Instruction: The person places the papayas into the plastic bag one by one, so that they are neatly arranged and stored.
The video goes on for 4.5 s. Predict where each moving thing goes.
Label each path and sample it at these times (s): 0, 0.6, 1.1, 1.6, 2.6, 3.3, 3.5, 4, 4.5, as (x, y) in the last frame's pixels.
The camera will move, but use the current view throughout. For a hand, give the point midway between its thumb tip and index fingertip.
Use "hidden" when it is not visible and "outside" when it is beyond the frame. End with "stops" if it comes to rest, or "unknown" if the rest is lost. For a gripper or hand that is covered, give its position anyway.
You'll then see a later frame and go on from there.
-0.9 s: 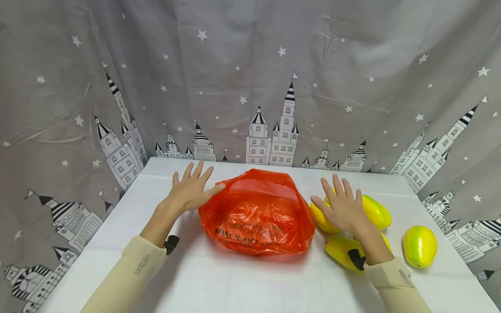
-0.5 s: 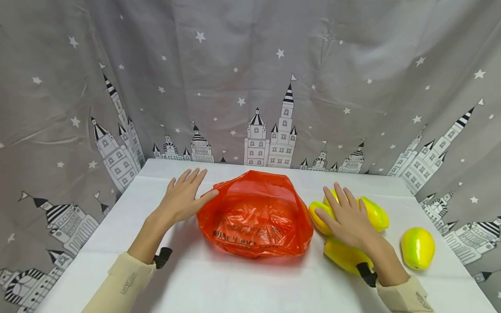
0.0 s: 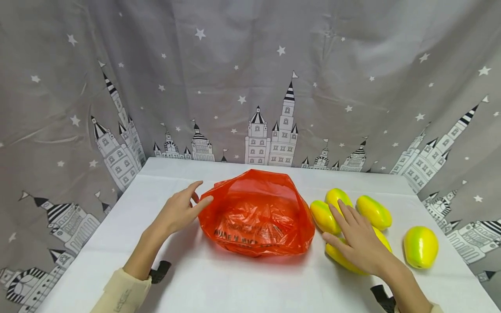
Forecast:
yellow-green papaya: (341, 257) (341, 257) (341, 257) (342, 250) (342, 250) (342, 250) (341, 248) (335, 244) (331, 238)
left hand: (199, 190) (201, 198) stops
right hand: (316, 218) (323, 242) (325, 250) (329, 253) (331, 252) (331, 252) (330, 250) (325, 243) (320, 237)

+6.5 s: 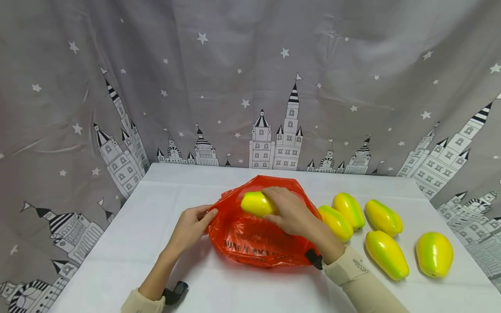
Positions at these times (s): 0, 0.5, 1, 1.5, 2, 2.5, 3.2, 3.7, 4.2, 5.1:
yellow-green papaya: (261, 204) (253, 206) (253, 206) (252, 208) (252, 209) (251, 212) stops
yellow-green papaya: (336, 223) (336, 223) (336, 223) (336, 223) (336, 223) (336, 223) (336, 223) (336, 223) (336, 223) (331, 232)
right hand: (252, 203) (244, 205) (244, 204) (244, 206) (244, 206) (243, 206) (249, 218) (269, 226) (299, 217) (319, 225)

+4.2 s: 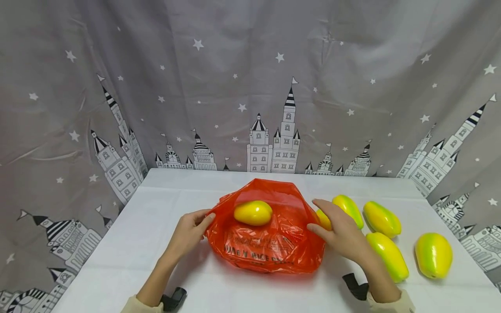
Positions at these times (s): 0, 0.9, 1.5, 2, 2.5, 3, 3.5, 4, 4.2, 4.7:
yellow-green papaya: (324, 219) (332, 223) (331, 223) (331, 224) (331, 223) (333, 215) (331, 210) (309, 220) (298, 225) (284, 229)
right hand: (299, 214) (320, 222) (320, 222) (323, 223) (325, 220) (326, 213) (323, 209) (302, 219) (292, 225) (277, 230)

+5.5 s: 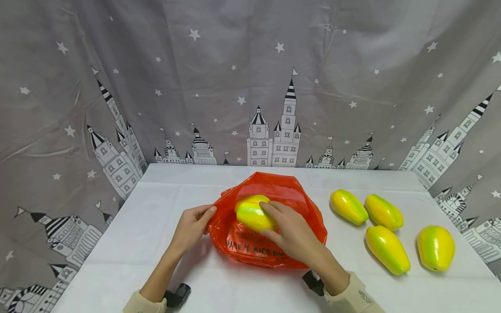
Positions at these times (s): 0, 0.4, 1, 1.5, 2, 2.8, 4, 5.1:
yellow-green papaya: (258, 217) (253, 213) (248, 211) stops
right hand: (250, 217) (247, 213) (242, 209) (240, 208) (241, 207) (248, 208) (274, 234) (327, 245)

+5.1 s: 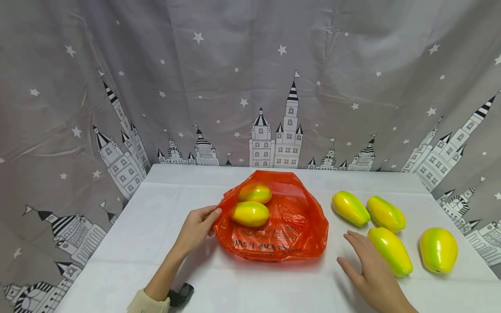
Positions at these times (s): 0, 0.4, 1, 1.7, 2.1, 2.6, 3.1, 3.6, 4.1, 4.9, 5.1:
yellow-green papaya: (391, 250) (391, 250) (385, 248) (383, 246) (384, 247) (384, 246) (385, 243) (381, 245) (370, 243) (327, 245) (317, 243)
right hand: (329, 246) (352, 250) (371, 245) (375, 248) (375, 248) (376, 246) (380, 241) (373, 242) (361, 239) (319, 242) (309, 241)

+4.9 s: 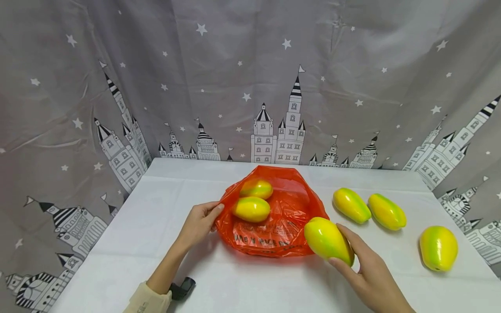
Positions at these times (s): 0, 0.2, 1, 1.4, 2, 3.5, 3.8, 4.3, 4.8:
yellow-green papaya: (329, 242) (319, 240) (270, 222) (257, 220) (249, 223) (249, 230) stops
right hand: (320, 239) (311, 238) (262, 222) (251, 219) (243, 221) (241, 227) stops

